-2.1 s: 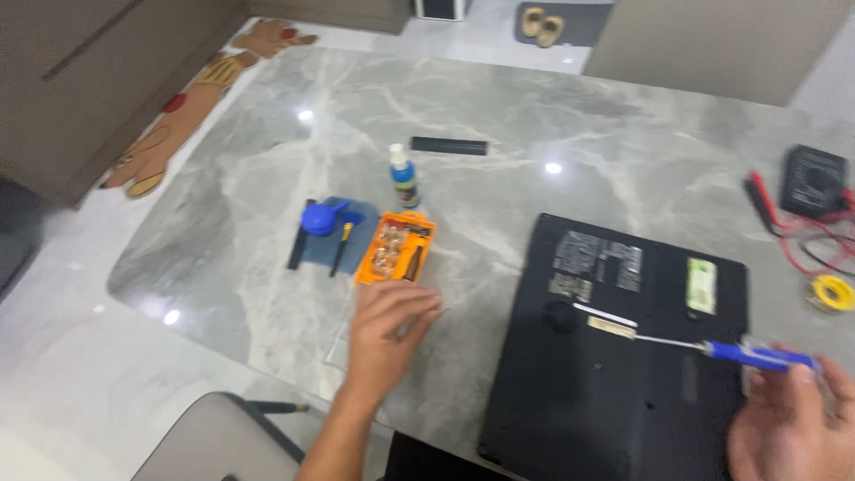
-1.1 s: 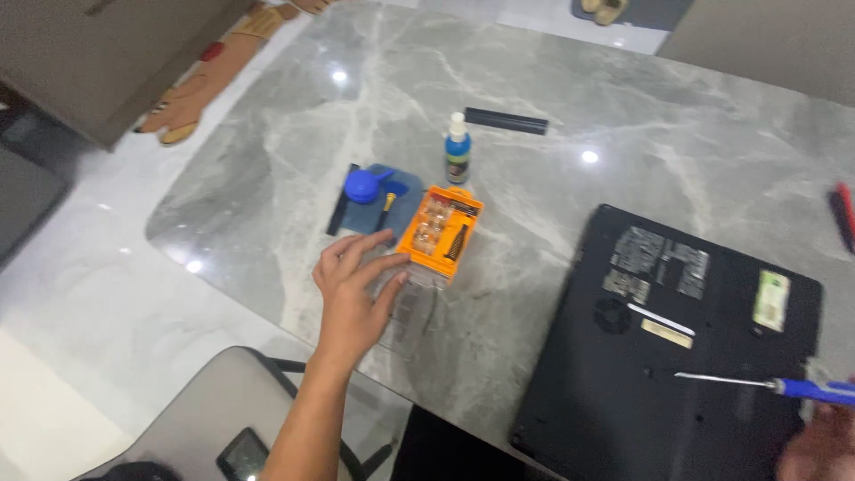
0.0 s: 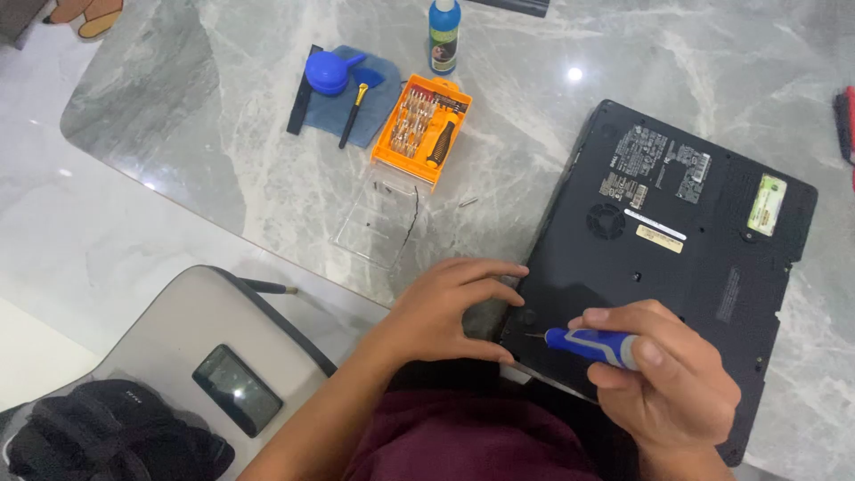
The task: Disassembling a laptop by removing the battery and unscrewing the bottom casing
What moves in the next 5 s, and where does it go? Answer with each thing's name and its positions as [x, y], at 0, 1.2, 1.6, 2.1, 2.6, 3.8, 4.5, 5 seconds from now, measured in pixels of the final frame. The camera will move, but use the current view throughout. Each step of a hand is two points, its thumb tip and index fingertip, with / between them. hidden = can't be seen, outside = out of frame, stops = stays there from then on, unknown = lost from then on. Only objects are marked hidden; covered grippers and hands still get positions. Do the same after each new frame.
blue-handled screwdriver: [585, 343] [550, 338] [550, 345] [548, 336] [545, 335] [555, 339] [572, 327] [552, 340]
left hand: [513, 361]/[520, 303] [513, 362]/[524, 304] [515, 356]/[525, 305] [514, 370]/[533, 283] [515, 368]/[536, 287] [504, 330]/[510, 324] [509, 337]/[517, 327] [509, 338]/[519, 326]
right hand: [600, 371]/[643, 344] [557, 357]/[571, 335] [544, 388]/[560, 339] [566, 380]/[560, 327] [543, 375]/[556, 334] [563, 364]/[568, 326] [600, 344]/[582, 315] [570, 360]/[570, 325]

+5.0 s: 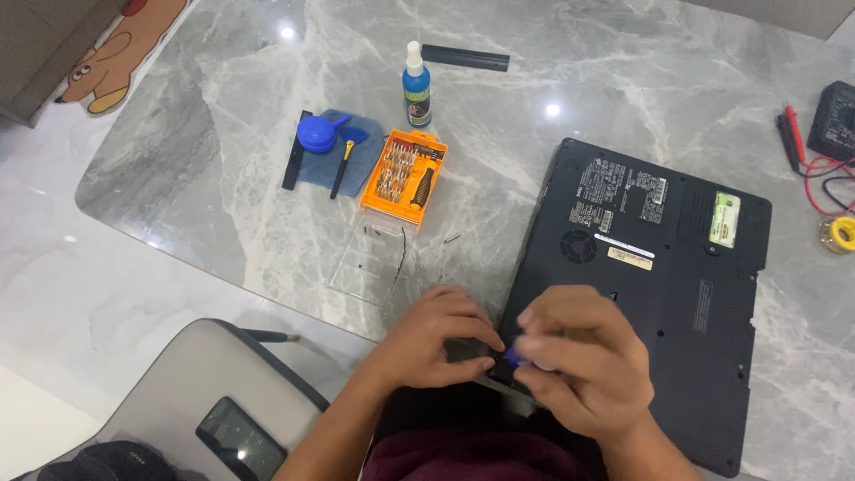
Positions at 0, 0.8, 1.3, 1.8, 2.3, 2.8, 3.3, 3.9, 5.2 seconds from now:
blue-handled screwdriver: [518, 357] [535, 354] [543, 343] [562, 338] [602, 308] [651, 306] [634, 303] [632, 305] [761, 344]
black laptop: [628, 298] [628, 298] [628, 298] [628, 298] [628, 298] [628, 298] [628, 298] [628, 298] [681, 293]
left hand: [494, 363]/[503, 351] [492, 364]/[502, 347] [492, 363]/[502, 348] [491, 363]/[502, 348] [492, 333]/[495, 326] [441, 266]/[464, 260] [353, 222]/[358, 227] [344, 224]/[357, 209] [542, 413]/[571, 339]
right hand: [536, 374]/[532, 342] [552, 367]/[552, 338] [575, 353]/[573, 328] [615, 346]/[615, 326] [677, 311]/[697, 292] [730, 300]/[738, 282] [703, 295]/[710, 277] [703, 293]/[707, 275] outside

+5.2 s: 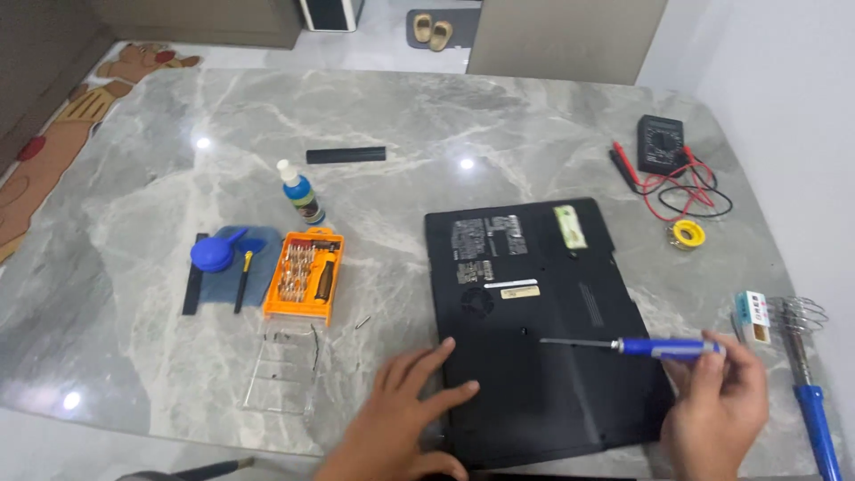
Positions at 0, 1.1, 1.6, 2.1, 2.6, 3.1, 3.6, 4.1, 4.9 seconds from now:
blue-handled screwdriver: [639, 346] [632, 325] [658, 246] [526, 348] [474, 358] [447, 371] stops
black laptop: [541, 327] [545, 305] [546, 284] [535, 286] stops
left hand: [467, 476]/[477, 391] [429, 297]/[414, 253] [447, 384]/[424, 335] [445, 384]/[436, 361] [444, 384]/[439, 369] stops
right hand: [716, 350]/[711, 339] [689, 369]/[688, 378] [721, 266]/[720, 267] [574, 360]/[579, 317] [495, 360]/[490, 323] [458, 374]/[446, 348] [444, 397]/[449, 364] [450, 374]/[429, 360] [448, 374]/[442, 353]

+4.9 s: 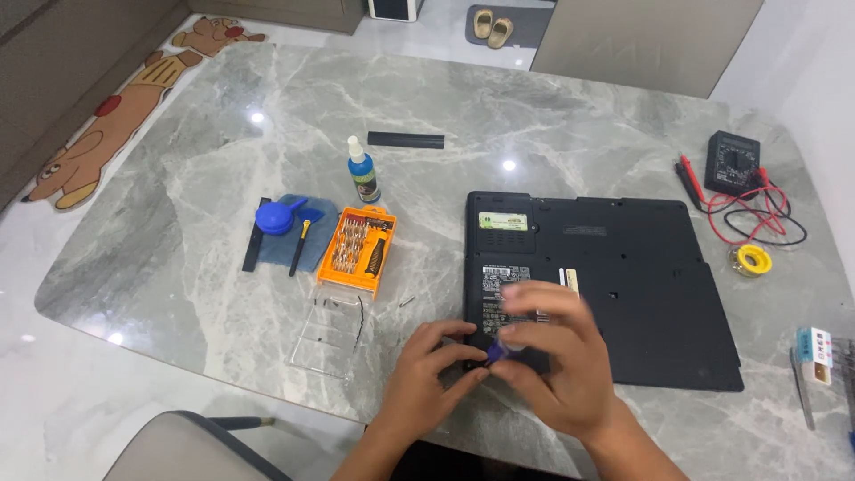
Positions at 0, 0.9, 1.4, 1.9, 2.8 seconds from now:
blue-handled screwdriver: [498, 350] [496, 350] [500, 350] [508, 338] [515, 339]
right hand: [505, 355]/[502, 335] [502, 355]/[500, 331] [513, 360]/[495, 326] [523, 337]/[511, 311] [534, 336]/[539, 316]

